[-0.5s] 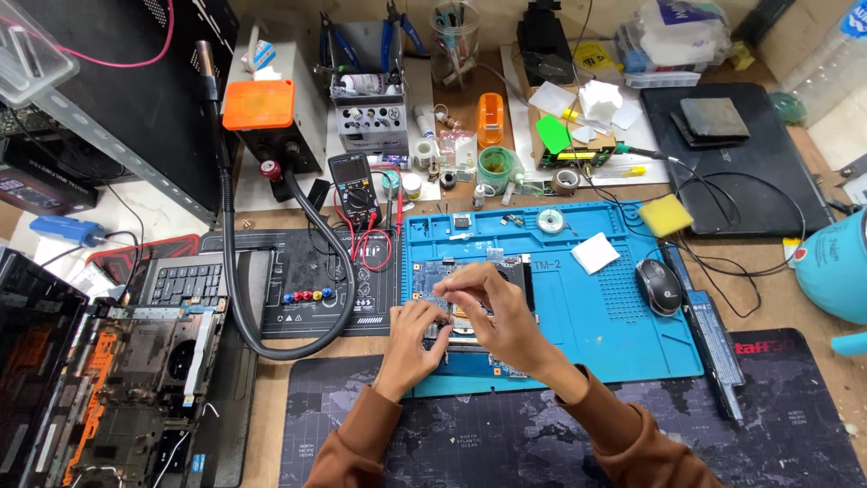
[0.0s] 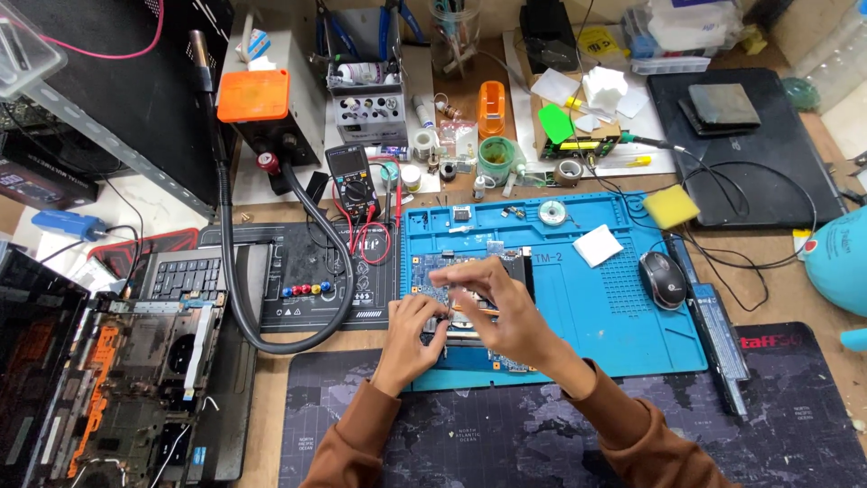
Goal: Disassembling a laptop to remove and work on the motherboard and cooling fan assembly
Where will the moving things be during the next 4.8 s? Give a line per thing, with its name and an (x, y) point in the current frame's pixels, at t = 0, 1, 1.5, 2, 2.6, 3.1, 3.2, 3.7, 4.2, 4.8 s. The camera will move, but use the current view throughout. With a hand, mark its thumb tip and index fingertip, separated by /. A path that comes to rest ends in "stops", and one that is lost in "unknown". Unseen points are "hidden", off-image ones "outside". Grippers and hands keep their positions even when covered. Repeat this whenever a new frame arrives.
small dark precision screwdriver: (447, 298) (493, 294) (500, 294) (507, 294) (499, 294) (494, 296) (493, 298) (487, 289) (491, 298) (487, 298)
left hand: (447, 320)/(449, 320) (477, 328)/(472, 317) (478, 324)/(476, 321) (473, 321)/(477, 320) (469, 320)/(475, 318) (476, 322)/(477, 318) stops
right hand: (452, 301)/(445, 281) (501, 299)/(507, 278) (508, 299)/(516, 278) (522, 297)/(532, 276) (511, 299)/(519, 277) (503, 304)/(509, 285) (491, 305)/(509, 288) (486, 310)/(498, 289) (494, 305)/(505, 293) (492, 304)/(501, 293)

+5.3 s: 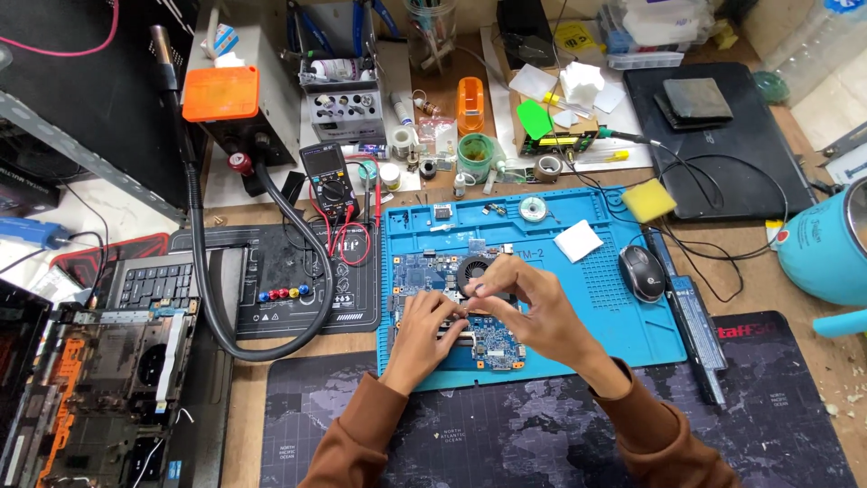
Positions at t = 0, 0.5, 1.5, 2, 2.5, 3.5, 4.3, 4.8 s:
small dark precision screwdriver: (470, 297) (471, 294) (473, 293) (470, 284) (474, 263) (459, 255) (448, 254) (447, 262)
left hand: (468, 320)/(464, 318) (469, 321)/(463, 319) (470, 322)/(463, 320) (468, 322)/(464, 313) (456, 314)/(452, 287) (448, 296)/(449, 290) stops
right hand: (475, 307)/(480, 296) (480, 297)/(480, 287) (474, 302)/(484, 288) (472, 295)/(478, 270) (477, 272)/(482, 242) (465, 257)/(470, 230) (435, 262)/(446, 243) (443, 256)/(451, 244)

